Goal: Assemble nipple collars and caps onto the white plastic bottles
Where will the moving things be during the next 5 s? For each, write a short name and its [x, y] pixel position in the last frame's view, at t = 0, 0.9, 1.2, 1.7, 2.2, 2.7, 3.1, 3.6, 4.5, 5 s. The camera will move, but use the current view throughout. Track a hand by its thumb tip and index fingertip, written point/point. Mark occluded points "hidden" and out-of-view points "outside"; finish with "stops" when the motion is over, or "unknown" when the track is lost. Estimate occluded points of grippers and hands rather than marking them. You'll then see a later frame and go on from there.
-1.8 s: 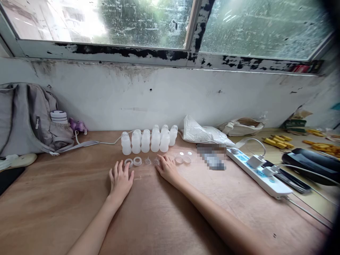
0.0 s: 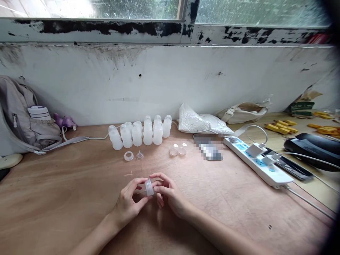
left hand: [149, 196]/[148, 182] [150, 197]/[146, 182] [150, 198]/[152, 180] [147, 190]/[148, 191] [145, 189]/[147, 181] [145, 191]/[145, 186] stops
right hand: [155, 190]/[151, 179] [157, 181]/[155, 175] [152, 186]/[149, 182] [150, 188]/[147, 188] [150, 187]/[150, 182] [151, 189]/[148, 186] [152, 190]/[149, 187] [152, 190]/[149, 185] [148, 190]/[150, 187] [148, 190]/[150, 189]

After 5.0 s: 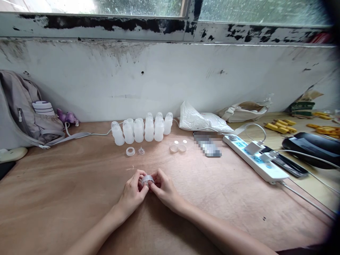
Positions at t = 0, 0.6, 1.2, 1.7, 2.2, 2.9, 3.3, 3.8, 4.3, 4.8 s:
translucent screw collar ring: [148, 180] [145, 176] [146, 179] [145, 180] [147, 181] [147, 185] [148, 183] [144, 184] [157, 172] [158, 170]
clear silicone nipple: [148, 183] [143, 175] [143, 179] [145, 179] [147, 183] [147, 184] [148, 185] [148, 181] [162, 170] [163, 171]
left hand: [146, 184]/[147, 178] [143, 174]/[147, 171] [153, 184]/[150, 177] [150, 186]/[148, 174] [147, 184]/[150, 177] [146, 183]/[148, 182] [147, 185]/[148, 181] [141, 184]/[146, 179] [135, 156]/[140, 150] [143, 116]/[139, 114]
right hand: [149, 183]/[151, 182] [151, 177]/[149, 178] [154, 179]/[157, 185] [155, 175]/[151, 172] [151, 182]/[150, 181] [150, 183]/[149, 184] [153, 186]/[149, 183] [151, 178]/[148, 175] [162, 167]/[162, 167] [163, 166]/[163, 166]

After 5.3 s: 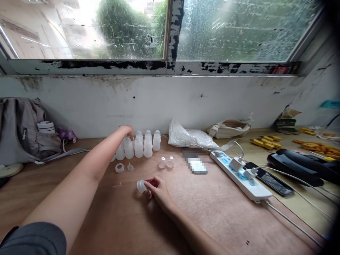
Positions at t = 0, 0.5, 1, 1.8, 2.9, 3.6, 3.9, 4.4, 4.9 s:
translucent screw collar ring: [141, 186] [141, 186] [144, 178] [145, 177] [144, 184] [150, 187] [150, 194] [154, 195] [141, 179]
clear silicone nipple: [145, 186] [145, 185] [148, 178] [150, 176] [149, 182] [155, 185] [155, 190] [157, 191] [146, 177]
white plastic bottle: [129, 140] [124, 122] [129, 186] [135, 184] [134, 189] [139, 195] [137, 209] [144, 206] [132, 184]
left hand: [134, 142]/[132, 137] [126, 108]/[127, 109] [136, 181]/[139, 165] [137, 192]/[133, 179] [137, 196]/[135, 181] [143, 201]/[143, 194] [139, 200]/[146, 210] [148, 217]/[149, 202] [134, 190]/[131, 176]
right hand: [144, 181]/[146, 183] [145, 181]/[147, 183] [150, 177]/[151, 178] [154, 173]/[154, 175] [151, 179]/[150, 179] [145, 184]/[150, 186] [145, 191]/[147, 189] [146, 190]/[149, 195] [169, 167]/[169, 155]

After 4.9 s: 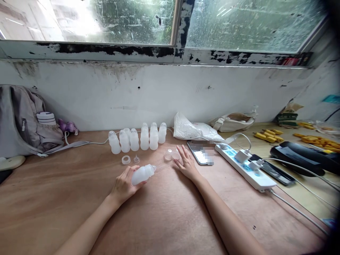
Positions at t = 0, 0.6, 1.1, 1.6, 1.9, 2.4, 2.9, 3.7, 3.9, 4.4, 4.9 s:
translucent screw collar ring: [150, 170] [149, 170] [152, 174] [160, 191] [160, 192] [161, 197] [163, 198] [147, 164] [136, 148] [135, 122] [134, 125]
clear silicone nipple: [155, 169] [155, 168] [158, 173] [166, 192] [166, 192] [167, 196] [169, 198] [152, 161] [141, 143] hidden hidden
white plastic bottle: [140, 175] [140, 175] [140, 177] [146, 191] [146, 192] [147, 198] [149, 200] [135, 172] [128, 161] [134, 129] [134, 132]
clear dome cap: [176, 155] [164, 164] [161, 173] [168, 192] [168, 192] [169, 196] [169, 198] [153, 160] [142, 142] [136, 117] [135, 122]
left hand: [144, 181]/[139, 168] [142, 181]/[140, 168] [143, 183]/[142, 170] [147, 200]/[150, 182] [148, 201]/[150, 183] [150, 206]/[152, 187] [151, 209]/[154, 191] [138, 179]/[132, 166] [134, 174]/[121, 158] [125, 172]/[130, 170] [126, 169]/[125, 158]
right hand: [176, 159]/[177, 147] [166, 166]/[168, 159] [160, 174]/[162, 168] [162, 167]/[158, 181] [164, 167]/[159, 184] [163, 171]/[160, 188] [158, 177]/[160, 190] [148, 164]/[145, 162] [139, 144]/[137, 140] [134, 116]/[134, 113] [135, 125]/[134, 122]

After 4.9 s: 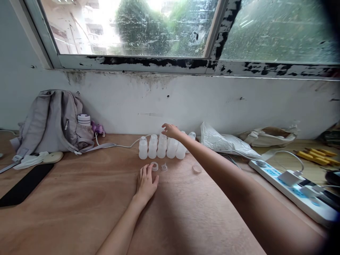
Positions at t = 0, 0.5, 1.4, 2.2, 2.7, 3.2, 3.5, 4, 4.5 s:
translucent screw collar ring: [154, 166] [155, 172] [159, 172] [160, 175] [163, 178] [162, 174] [159, 174] [161, 179] [162, 182]
clear silicone nipple: [164, 167] [164, 167] [162, 176] [161, 176] [163, 179] [163, 177] [159, 175] [161, 179] [162, 182]
left hand: [156, 176]/[155, 165] [157, 174]/[155, 175] [163, 175]/[160, 166] [166, 179]/[161, 170] [169, 182]/[165, 172] [163, 175]/[158, 169] [158, 171]/[159, 168] [164, 176]/[161, 173] [164, 179]/[163, 181]
right hand: [163, 132]/[162, 129] [167, 146]/[163, 144] [166, 180]/[161, 173] [168, 175]/[165, 171] [170, 175]/[165, 171] [168, 173]/[165, 169] [169, 171]/[166, 171] [165, 177]/[162, 176] [166, 178]/[166, 180]

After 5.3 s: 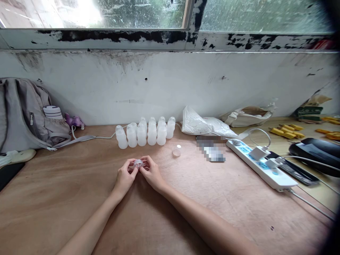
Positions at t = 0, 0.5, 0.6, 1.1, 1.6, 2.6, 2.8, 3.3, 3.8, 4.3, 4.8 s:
translucent screw collar ring: [138, 163] [139, 163] [139, 164] [139, 164] [139, 164] [139, 169] [139, 168] [139, 164] [139, 164] [136, 166] [136, 170]
left hand: [138, 166]/[138, 162] [138, 167]/[139, 162] [138, 167]/[139, 161] [138, 168]/[139, 163] [138, 168]/[138, 164] [139, 166]/[138, 169] [138, 166]/[137, 169] [138, 167]/[137, 163] [138, 167]/[138, 164] [137, 165]/[135, 164] [139, 167]/[138, 167]

